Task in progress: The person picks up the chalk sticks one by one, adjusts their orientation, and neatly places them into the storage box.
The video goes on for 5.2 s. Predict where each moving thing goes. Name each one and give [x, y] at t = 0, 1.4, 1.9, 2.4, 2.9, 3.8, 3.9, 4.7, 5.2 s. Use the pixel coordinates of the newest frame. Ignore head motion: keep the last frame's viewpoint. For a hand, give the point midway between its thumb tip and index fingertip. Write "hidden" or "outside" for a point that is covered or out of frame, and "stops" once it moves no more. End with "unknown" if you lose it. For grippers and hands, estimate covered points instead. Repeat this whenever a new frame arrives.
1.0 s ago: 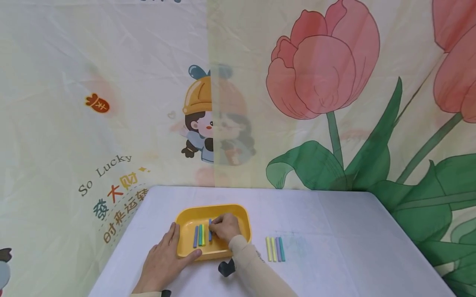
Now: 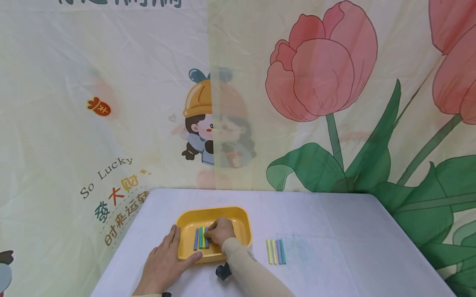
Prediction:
right hand: [204, 235] [216, 231] [224, 227] [235, 225] [248, 228] [283, 243] [283, 245] [283, 251] [281, 250]

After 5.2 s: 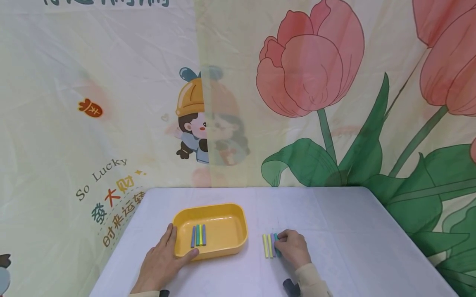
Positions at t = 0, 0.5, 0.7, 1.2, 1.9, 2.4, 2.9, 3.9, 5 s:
teal chalk stick: [277, 245] [277, 243] [277, 243] [277, 243] [276, 241] [274, 238] [269, 233] [250, 223] [222, 220]
right hand: [277, 245] [276, 242] [276, 242] [277, 242] [276, 239] [275, 235] [269, 230] [249, 221] [220, 218]

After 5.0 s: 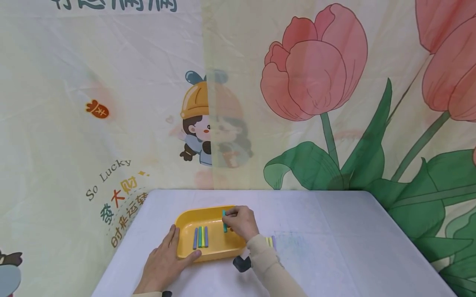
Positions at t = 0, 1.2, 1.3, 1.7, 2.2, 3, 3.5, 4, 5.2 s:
teal chalk stick: [225, 222] [210, 231] [211, 233] stops
right hand: [222, 220] [208, 229] [207, 231] [206, 234] [208, 231] [216, 230] [224, 225] [235, 225] [275, 237]

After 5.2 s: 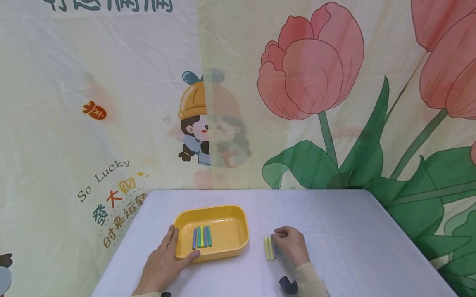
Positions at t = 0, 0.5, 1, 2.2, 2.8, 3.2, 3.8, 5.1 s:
light purple chalk stick: [274, 247] [273, 247] [274, 246] [274, 241] [274, 241] [273, 239] [269, 235] [244, 230]
right hand: [273, 237] [273, 244] [272, 243] [273, 237] [274, 237] [273, 235] [269, 230] [241, 223]

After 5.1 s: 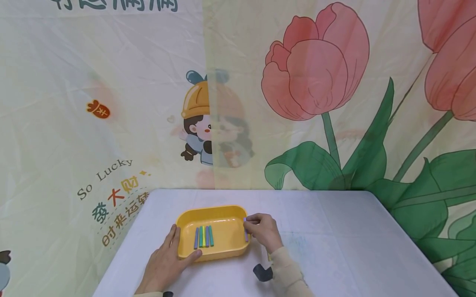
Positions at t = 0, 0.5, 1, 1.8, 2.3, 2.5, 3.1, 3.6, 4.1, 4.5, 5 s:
light purple chalk stick: [246, 230] [236, 227] [226, 223] [217, 233] stops
right hand: [243, 224] [233, 221] [223, 218] [213, 228] [211, 230] [211, 230] [210, 232] [213, 232] [218, 234] [223, 235] [245, 232]

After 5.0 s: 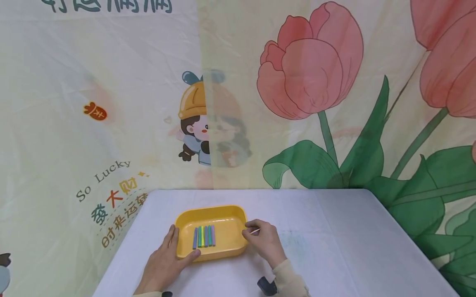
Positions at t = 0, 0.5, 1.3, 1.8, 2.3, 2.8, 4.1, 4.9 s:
yellow chalk stick: [270, 247] [270, 247] [269, 248] [268, 246] [268, 245] [268, 245] [258, 238] [242, 224]
right hand: [243, 231] [269, 235] [269, 244] [268, 242] [268, 241] [267, 241] [258, 233] [241, 219]

